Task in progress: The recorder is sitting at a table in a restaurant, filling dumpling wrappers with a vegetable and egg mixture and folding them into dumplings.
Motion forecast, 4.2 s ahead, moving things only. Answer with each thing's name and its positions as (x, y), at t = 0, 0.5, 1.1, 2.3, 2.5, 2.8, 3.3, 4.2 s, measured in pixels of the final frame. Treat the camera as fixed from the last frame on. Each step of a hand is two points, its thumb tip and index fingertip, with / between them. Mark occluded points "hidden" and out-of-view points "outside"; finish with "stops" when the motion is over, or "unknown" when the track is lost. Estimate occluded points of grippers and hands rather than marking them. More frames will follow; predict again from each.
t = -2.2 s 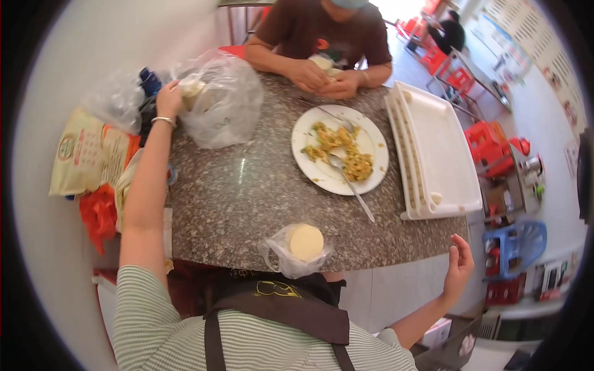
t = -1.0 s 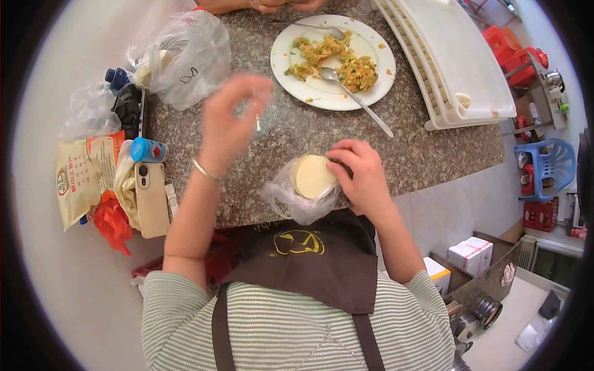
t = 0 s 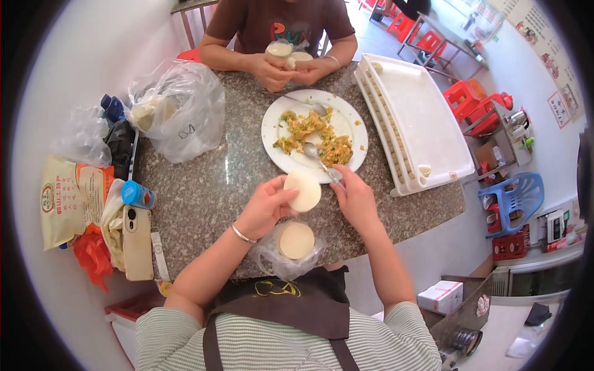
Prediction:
metal spoon: (324, 166) (345, 167) (329, 174) (309, 190) (313, 185) (304, 187) (324, 186) (312, 182)
round dumpling wrapper: (303, 191) (304, 200) (298, 192) (289, 180) stops
left hand: (295, 188)/(301, 180) (295, 192)/(306, 189) (285, 185)/(300, 183) (274, 171)/(292, 169) (274, 171)/(293, 167) unknown
right hand: (333, 185)/(340, 167) (349, 198)/(350, 182) (339, 199)/(336, 184) (326, 214)/(321, 201) (328, 210)/(323, 199) (324, 209)/(319, 196) (335, 212)/(330, 200) (331, 204)/(327, 191)

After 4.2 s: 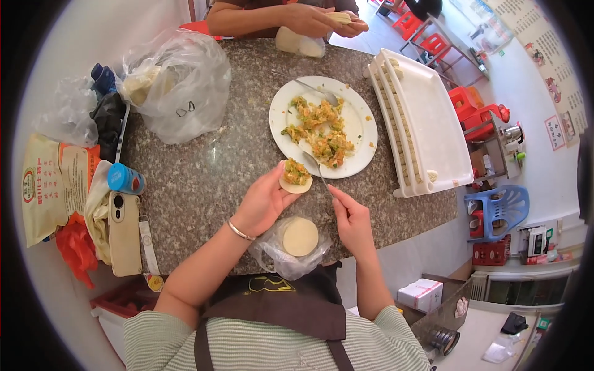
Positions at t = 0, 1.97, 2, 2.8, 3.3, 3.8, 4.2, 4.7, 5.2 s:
metal spoon: (322, 178) (340, 168) (342, 166) (345, 170) stops
round dumpling wrapper: (295, 177) (281, 161) (282, 161) (303, 181) (304, 182) (305, 185) (294, 186) (303, 185) (302, 187)
left hand: (279, 163)/(300, 164) (286, 169)/(284, 148) (288, 171)/(285, 148) (299, 193)/(303, 178) (298, 192)/(304, 181) (299, 192)/(301, 180) (291, 191)/(288, 176) (295, 193)/(296, 181) (292, 190)/(292, 181)
right hand: (337, 202)/(334, 188) (350, 191)/(347, 177) (351, 186)/(350, 173) (314, 182)/(312, 179) (316, 184)/(316, 181) (321, 184)/(323, 182) (310, 193)/(313, 187) (312, 187)/(313, 183) (311, 187)/(313, 184)

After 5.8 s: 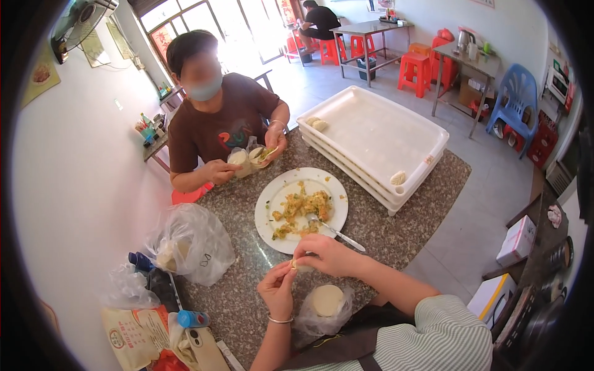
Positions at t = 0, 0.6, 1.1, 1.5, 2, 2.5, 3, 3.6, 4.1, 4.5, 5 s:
round dumpling wrapper: (298, 265) (302, 267) (298, 269) (300, 270) (294, 270) (287, 272) (269, 275) (264, 279) (267, 268) (282, 240) (380, 169)
left hand: (294, 271)/(290, 265) (292, 271)/(290, 265) (293, 271)/(290, 265) (294, 274)/(293, 269) (281, 270)/(282, 266) (274, 270)/(273, 267) (254, 284)/(252, 276) (261, 284)/(246, 271) (292, 305)/(284, 292) (311, 310)/(308, 296) (314, 309)/(309, 296)
right hand: (300, 261)/(302, 258) (302, 263)/(306, 261) (297, 267)/(300, 264) (300, 268)/(303, 263) (291, 264)/(295, 262) (281, 266)/(286, 264) (267, 267)/(265, 263) (265, 282)/(255, 270) (263, 275)/(256, 267) (278, 255)/(267, 238) (379, 175)/(370, 169)

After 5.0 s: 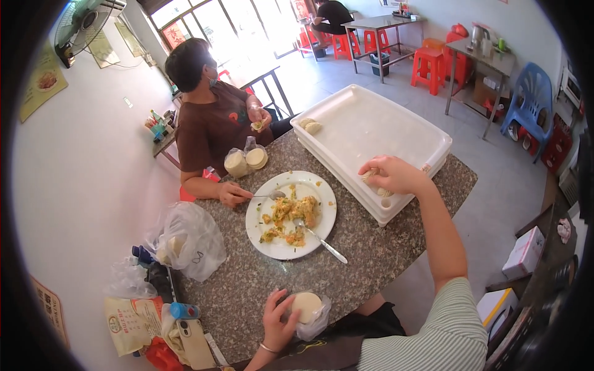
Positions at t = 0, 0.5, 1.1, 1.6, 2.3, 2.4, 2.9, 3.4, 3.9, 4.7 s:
round dumpling wrapper: (305, 307) (305, 307) (306, 307) (283, 297) (283, 280) (282, 280) (283, 282) (285, 283) (285, 280) (274, 270)
left hand: (298, 311)/(294, 299) (300, 310)/(294, 299) (297, 302)/(294, 298) (273, 293)/(275, 284) (278, 275)/(290, 269) (278, 275)/(290, 269) (281, 273)/(295, 269) (283, 274)/(297, 269) (279, 272)/(295, 268) (269, 266)/(287, 256)
right hand: (371, 182)/(363, 174) (374, 182)/(365, 176) (371, 168)/(368, 159) (374, 166)/(371, 158) (341, 261)/(343, 238) (339, 263)/(341, 238) (328, 256)/(326, 241) (329, 248)/(326, 236) (332, 245)/(329, 235) (334, 249)/(330, 242)

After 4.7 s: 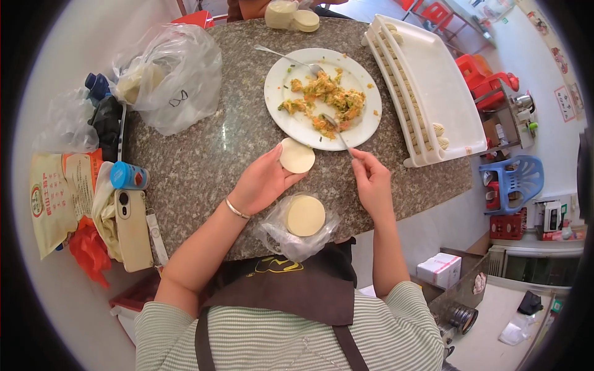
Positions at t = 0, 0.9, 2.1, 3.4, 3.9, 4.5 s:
metal spoon: (341, 136) (324, 130) (311, 155) (352, 145) stops
round dumpling wrapper: (296, 156) (296, 152) (283, 145) (266, 121) (271, 126) (279, 133)
left hand: (279, 145)/(302, 142) (271, 138)/(297, 137) (264, 135)/(285, 129) (263, 132)/(263, 122) (269, 136)/(269, 129) (273, 140)/(272, 134)
right hand: (355, 162)/(352, 151) (344, 150)/(342, 140) (335, 185)/(329, 170) (278, 124)/(276, 118) (284, 129)/(286, 125) (288, 130)/(290, 127)

